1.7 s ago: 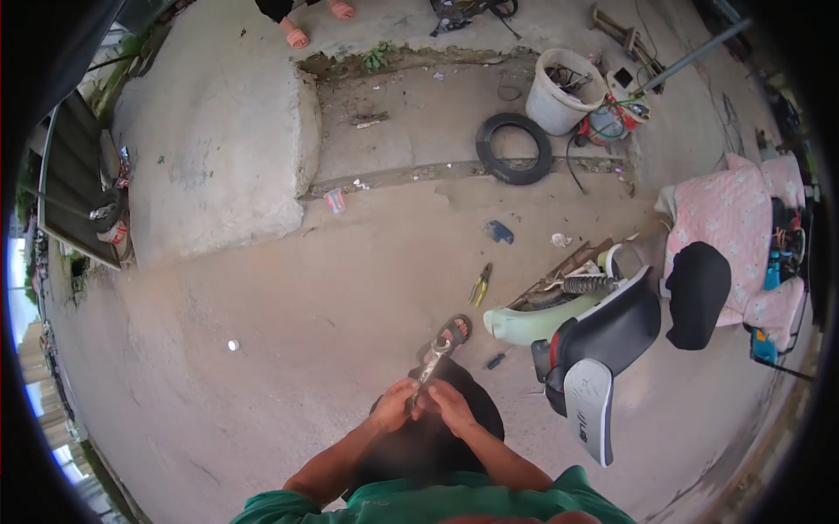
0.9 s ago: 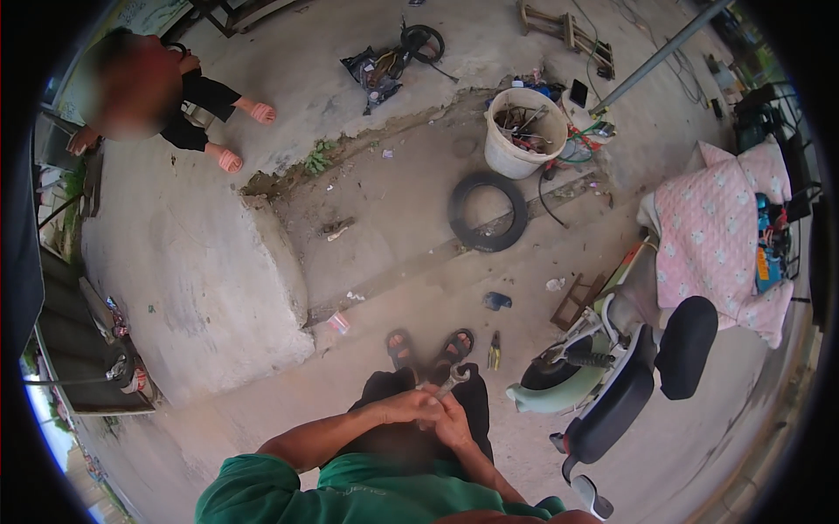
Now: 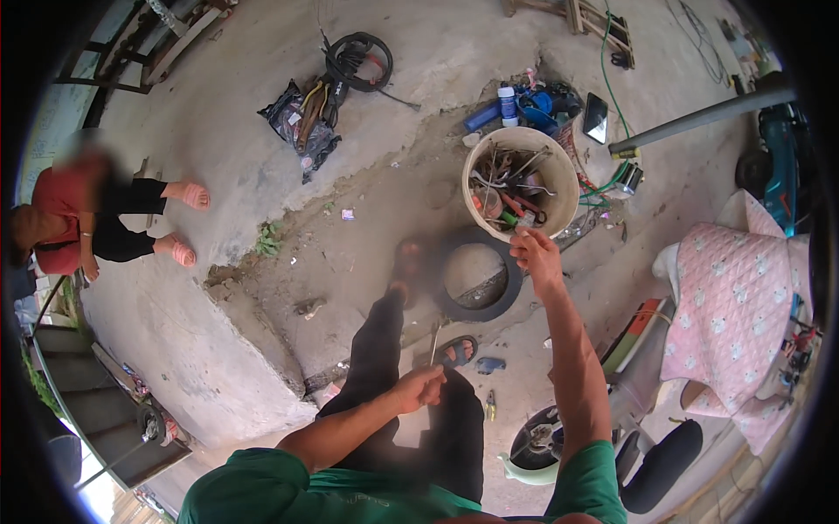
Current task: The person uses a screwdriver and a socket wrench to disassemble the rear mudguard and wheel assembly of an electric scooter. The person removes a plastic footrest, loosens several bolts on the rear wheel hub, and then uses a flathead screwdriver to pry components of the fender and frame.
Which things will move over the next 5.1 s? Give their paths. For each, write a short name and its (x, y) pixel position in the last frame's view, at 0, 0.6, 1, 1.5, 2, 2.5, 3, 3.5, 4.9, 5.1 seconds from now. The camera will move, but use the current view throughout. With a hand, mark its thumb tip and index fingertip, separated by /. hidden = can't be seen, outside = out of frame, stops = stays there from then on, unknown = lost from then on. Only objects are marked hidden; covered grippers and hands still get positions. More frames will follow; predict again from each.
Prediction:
silver open-end wrench: (431, 362) (412, 302) (414, 299) (416, 310) (405, 343) (397, 462) (381, 465) (436, 434) (472, 396) (472, 396)
long rusty open-end wrench: hidden hidden hidden (564, 180) (567, 258) (548, 369) (450, 461) (459, 467) (530, 415) (532, 411)
left hand: (438, 366)/(441, 382) (416, 312)/(422, 328) (418, 307)/(424, 322) (420, 317)/(421, 331) (412, 347)/(413, 359) (402, 481)/(404, 487) (387, 478)/(388, 483) (438, 443)/(432, 443) (521, 420)/(523, 417) (524, 416)/(528, 412)
right hand: (524, 232)/(517, 230) (507, 164)/(512, 165) (507, 173)/(515, 171) (592, 194)/(597, 190) (599, 290)/(601, 284) (574, 398)/(580, 388) (460, 469)/(468, 468) (461, 478)/(467, 478) (513, 444)/(517, 443) (541, 440)/(543, 438)

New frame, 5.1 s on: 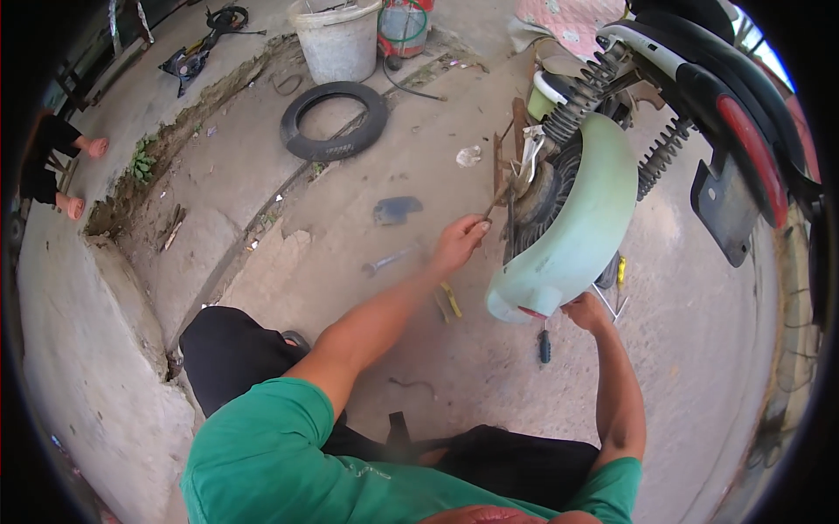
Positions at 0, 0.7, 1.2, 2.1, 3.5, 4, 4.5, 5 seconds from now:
long rusty open-end wrench: (492, 208) (495, 204) (500, 208) (495, 207) hidden (501, 208) (504, 221) (500, 227)
left hand: (487, 226)/(490, 224) (490, 222)/(493, 218) (495, 215)/(497, 231) (486, 212)/(486, 236) (474, 217)/(481, 236) (495, 222)/(492, 247) (498, 225)/(493, 249) (497, 237)/(491, 257)
right hand: (565, 305)/(568, 307) (660, 170)/(637, 161) (654, 169)/(637, 172) (625, 168)/(627, 176) outside (605, 48)/(623, 67) (602, 48)/(622, 58) (607, 52)/(627, 59)

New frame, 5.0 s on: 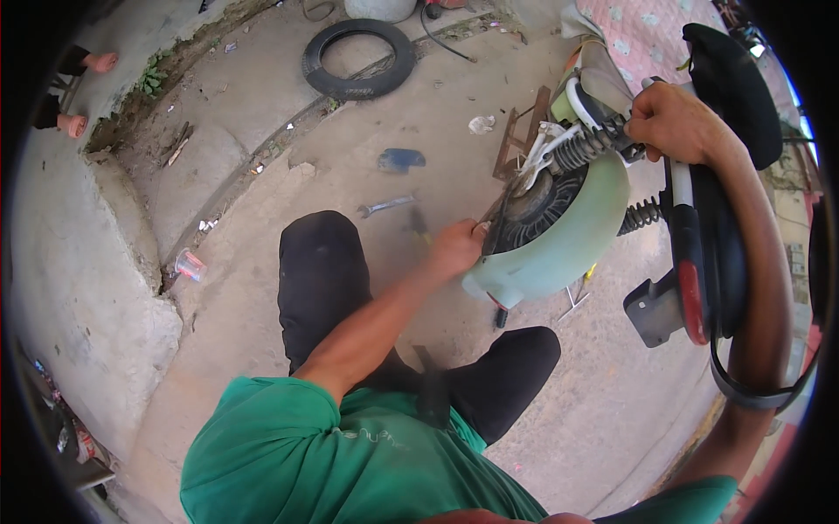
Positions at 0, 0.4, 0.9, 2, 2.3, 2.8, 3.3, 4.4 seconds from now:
long rusty open-end wrench: (490, 214) (500, 216) (512, 213) (497, 172) (482, 197) (505, 205) (499, 159) (510, 146)
left hand: (485, 223)/(475, 235) (489, 239)/(483, 232) (525, 230)/(520, 216) (490, 141)/(486, 141) (464, 199)/(466, 204) (499, 233)/(497, 212) (499, 135)/(491, 136) (536, 97)/(524, 106)
right hand: (637, 129)/(653, 140) (636, 130)/(649, 143) (633, 133)/(648, 147) (641, 126)/(635, 127) (640, 121)/(634, 122) (639, 128)/(630, 123) (643, 124)/(626, 108) (645, 111)/(624, 95)

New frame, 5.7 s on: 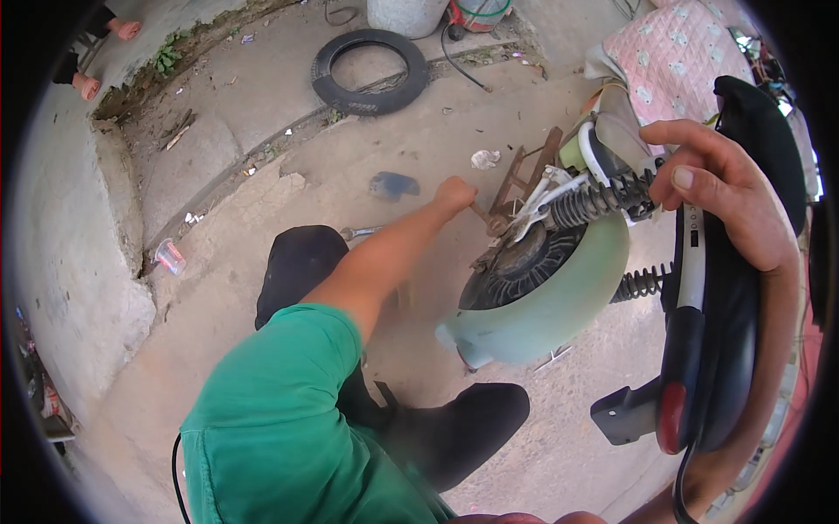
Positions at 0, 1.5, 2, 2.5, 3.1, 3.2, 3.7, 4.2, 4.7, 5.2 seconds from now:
long rusty open-end wrench: (477, 210) (479, 262) (493, 185) (464, 261) (485, 205) (463, 215) (517, 178) (460, 207) (503, 173) (483, 215)
left hand: (474, 192)/(467, 200) (473, 288)/(474, 275) (497, 157)/(487, 161) (448, 284)/(445, 279) (487, 171)/(485, 173) (445, 203)/(445, 204) (537, 170)/(537, 177) (448, 191)/(452, 198) (519, 147)/(520, 161) (492, 227)/(498, 217)
right hand: (673, 171)/(651, 141) (689, 164)/(659, 135) (691, 155)/(661, 127) (687, 154)/(656, 130) (696, 144)/(659, 120) stops

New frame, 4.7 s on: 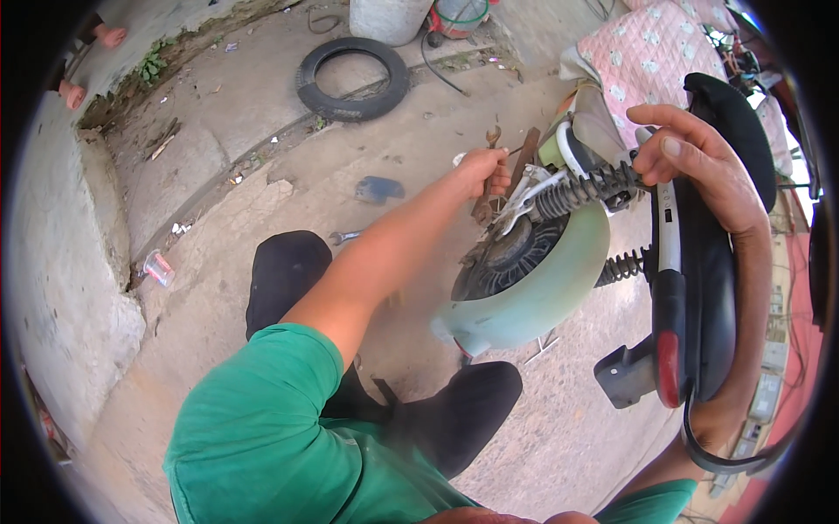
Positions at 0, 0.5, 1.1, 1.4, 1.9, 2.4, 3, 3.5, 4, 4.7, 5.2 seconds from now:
long rusty open-end wrench: (489, 177) (471, 216) (479, 211) (484, 208) (485, 203) (480, 205) (462, 152) (713, 132) (604, 263) (527, 328) (523, 313)
left hand: (504, 152)/(505, 165) (481, 227)/(485, 218) (494, 223)/(490, 221) (495, 223)/(491, 223) (497, 227)/(492, 223) (488, 222)/(478, 224) (468, 163)/(462, 169) (683, 110)/(692, 92) (756, 304)/(753, 283) (725, 336)/(717, 315) (731, 355)/(724, 329)
right hand: (663, 140)/(635, 122) (662, 142)/(632, 123) (671, 138)/(639, 120) (674, 139)/(646, 121) (687, 138)/(661, 121) (679, 133)/(656, 118) (673, 139)/(646, 103) (698, 129)/(696, 105) (759, 274)/(763, 247) (504, 341)/(504, 328) (498, 327)/(500, 315)

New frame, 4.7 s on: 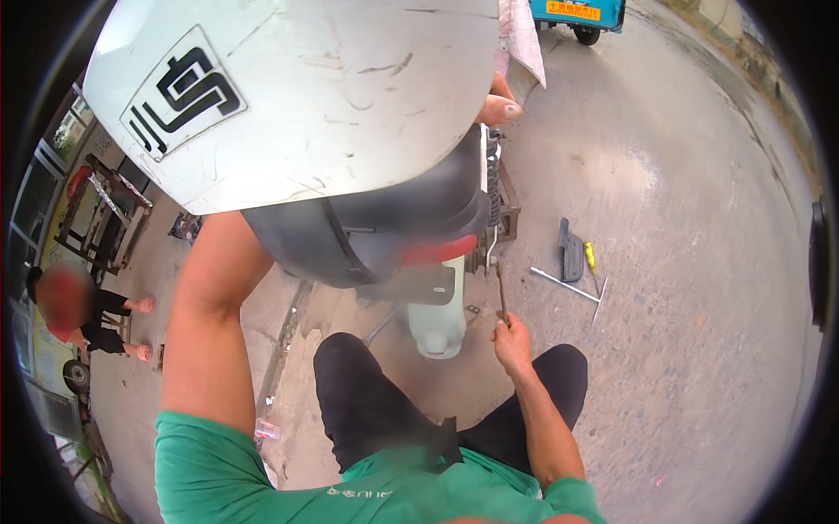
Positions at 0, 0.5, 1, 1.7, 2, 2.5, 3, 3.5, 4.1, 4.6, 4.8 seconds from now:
long rusty open-end wrench: (502, 296) (504, 288) (505, 298) (499, 296) (498, 287) (495, 287) (496, 299) (500, 294) (482, 335) (492, 283) (490, 285)
left hand: (512, 113)/(506, 114) (495, 119)/(487, 117) (509, 140)/(504, 134) (501, 104)/(491, 102) (502, 100)/(501, 106) (498, 99)/(499, 107) (496, 92)/(496, 100) (506, 108)/(512, 115) (480, 99)/(483, 104) (491, 117)/(497, 120) (481, 118)/(481, 122)
right hand: (500, 321)/(498, 312) (502, 315)/(502, 304) (501, 313)/(501, 310) (498, 323)/(507, 306) (495, 310)/(502, 296) (493, 312)/(500, 295) (513, 295)/(544, 271) (493, 322)/(517, 297) (606, 286)/(699, 229) (488, 299)/(505, 288) (487, 304)/(491, 310)

